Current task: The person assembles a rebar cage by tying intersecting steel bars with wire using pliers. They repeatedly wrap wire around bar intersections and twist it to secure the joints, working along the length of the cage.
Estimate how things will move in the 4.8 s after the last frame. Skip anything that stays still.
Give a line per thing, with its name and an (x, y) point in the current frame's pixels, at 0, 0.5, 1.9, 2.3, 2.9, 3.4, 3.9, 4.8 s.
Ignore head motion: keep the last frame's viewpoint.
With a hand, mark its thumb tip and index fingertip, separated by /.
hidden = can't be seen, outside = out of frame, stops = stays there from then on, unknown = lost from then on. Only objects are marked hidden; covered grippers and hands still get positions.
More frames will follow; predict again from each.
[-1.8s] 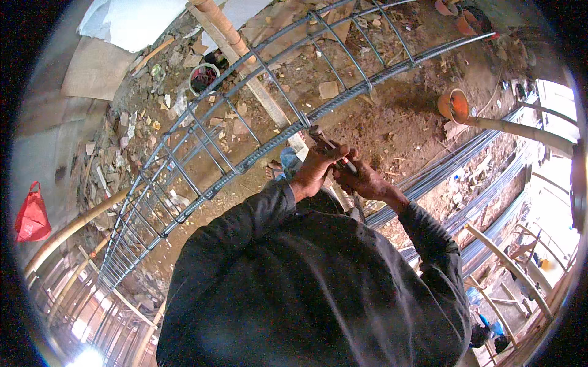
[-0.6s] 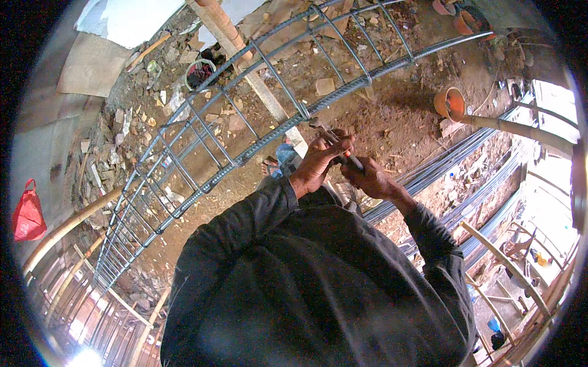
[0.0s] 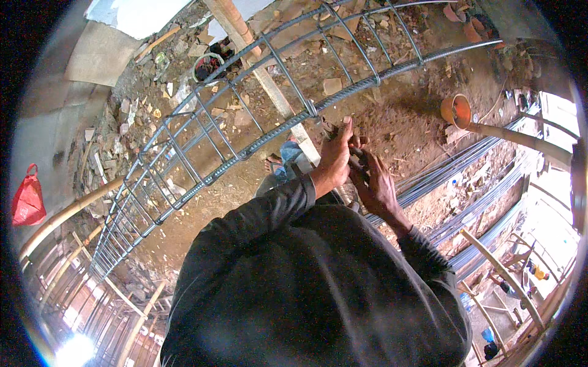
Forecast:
metal tying pliers: (347, 149) (346, 160) (423, 138) (393, 99) (358, 96) stops
left hand: (349, 119)/(354, 140) (353, 150)/(354, 154) (241, 145)/(247, 136) (236, 180)/(243, 179) (233, 181)/(243, 173) (247, 185)/(250, 181) (250, 187)/(246, 169) (333, 247)/(336, 238)
right hand: (353, 173)/(357, 155) (359, 175)/(351, 197) (408, 141)/(412, 116) (390, 92)/(383, 92) (352, 88)/(366, 71) (361, 148)/(366, 137) (391, 194)/(393, 186) (393, 248)/(388, 246)

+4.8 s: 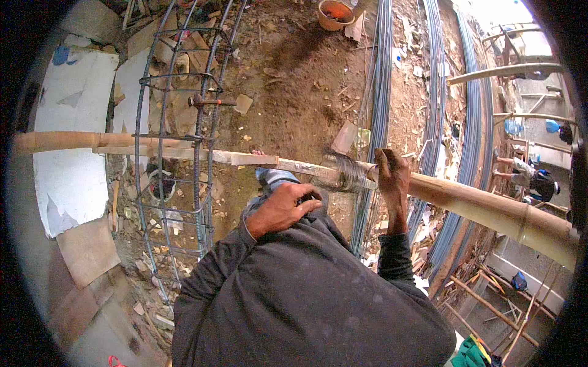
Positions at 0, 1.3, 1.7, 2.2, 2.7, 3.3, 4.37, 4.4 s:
thin piece of tie wire: hidden (337, 186) (351, 163) (409, 121) (348, 116) (330, 101) hidden hidden
left hand: (321, 203)/(319, 194) (320, 205)/(321, 197) (315, 199)/(317, 191) (289, 154)/(294, 149) (216, 151)/(211, 135) (251, 158)/(238, 150) (189, 248)/(197, 173) (180, 270)/(175, 185)
right hand: (379, 151)/(377, 153) (342, 183)/(344, 178) (355, 160)/(353, 166) (423, 119)/(410, 114) (383, 121)/(354, 111) (350, 112)/(335, 105) (182, 234)/(181, 245) (181, 254)/(185, 263)

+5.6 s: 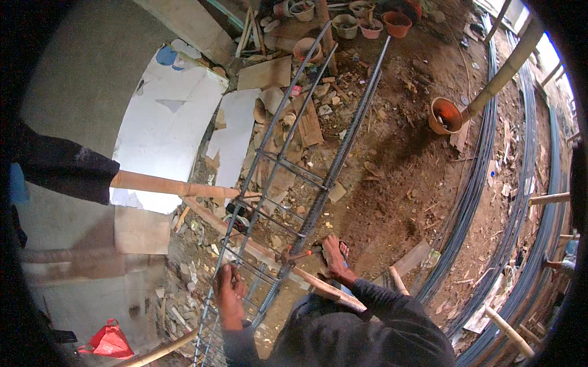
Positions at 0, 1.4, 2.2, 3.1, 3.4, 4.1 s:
thin piece of tie wire: hidden hidden (250, 305) (231, 299) (229, 301) (198, 291)
left hand: (225, 267)/(233, 270) (219, 308)/(241, 305) (259, 316)/(289, 311) (244, 308)/(270, 310) (237, 308)/(259, 294) (201, 296)/(221, 287)
right hand: (316, 258)/(318, 240) (325, 203)/(323, 190) (225, 309)/(229, 285) (207, 292)/(211, 280) (214, 305)/(211, 293) (204, 300)/(207, 294)

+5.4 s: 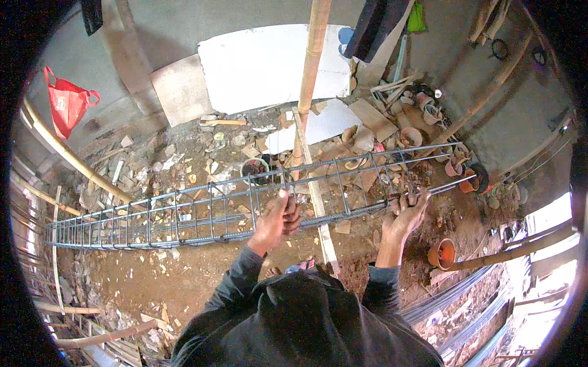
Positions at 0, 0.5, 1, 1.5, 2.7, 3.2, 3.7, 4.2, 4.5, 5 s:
thin piece of tie wire: (287, 185) (297, 196) (306, 213) (309, 205) (327, 197) (331, 165) (333, 176) (371, 239) (352, 235) (342, 236)
left hand: (281, 190)/(285, 213) (287, 194)/(304, 207) (298, 209)/(306, 213) (295, 205)/(300, 207) (315, 228)/(316, 237) (329, 258)/(332, 248) (351, 263)/(357, 245) (307, 291)/(313, 275) (308, 279)/(306, 267) (300, 275)/(296, 267)
right hand: (425, 194)/(416, 184) (298, 209)/(304, 195) (303, 244)/(314, 224) (317, 221)/(321, 211) (347, 171)/(334, 175) (336, 168)/(324, 181) (332, 179)/(327, 188) (368, 250)/(367, 239) (352, 241)/(352, 235) (344, 237)/(346, 234)

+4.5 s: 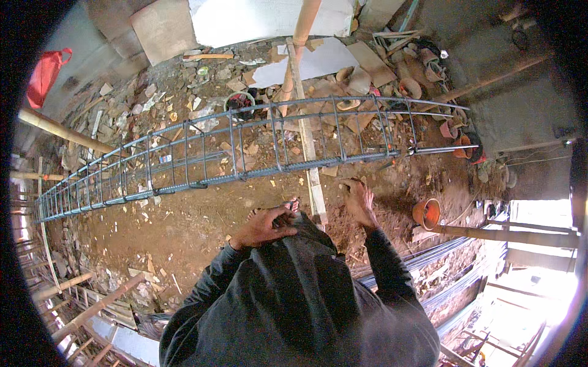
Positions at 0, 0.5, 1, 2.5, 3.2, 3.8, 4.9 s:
thin piece of tie wire: (343, 183) (331, 182) (319, 180) (466, 104) (414, 134) (408, 137) (327, 133)
left hand: (295, 233)/(293, 217) (285, 226)/(281, 216) (294, 226)/(292, 217) (380, 165)/(378, 145) (352, 192)/(354, 212) (339, 192)/(329, 207) (237, 144)/(251, 137)
right hand: (342, 189)/(343, 182) (333, 183)/(335, 180) (319, 181)/(320, 177) (470, 111)/(457, 111) (473, 72)/(465, 66) (472, 88)/(464, 83) (376, 150)/(368, 128)

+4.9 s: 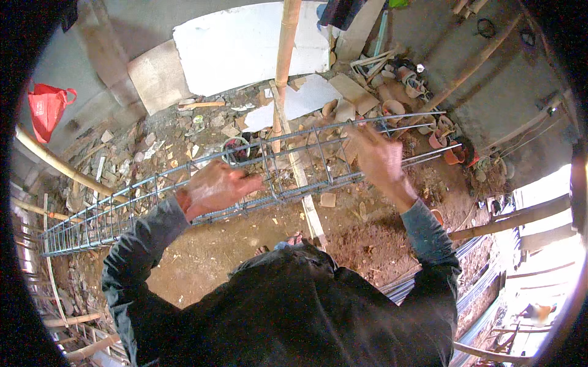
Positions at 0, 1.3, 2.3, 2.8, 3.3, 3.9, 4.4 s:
thin piece of tie wire: (308, 156) (266, 189) (275, 224) (255, 240) (283, 182) (293, 174) (287, 169)
left hand: (234, 174)/(246, 167) (219, 155)/(233, 144) (258, 233)/(269, 230) (248, 244)/(254, 246) (277, 188)/(285, 181) (287, 172)/(292, 174) (286, 165)/(286, 171)
right hand: (353, 165)/(342, 146) (324, 169)/(322, 164) (292, 232)/(284, 213) (287, 213)/(286, 195) (327, 146)/(329, 139) (320, 152)/(321, 147) (313, 229)/(321, 227)

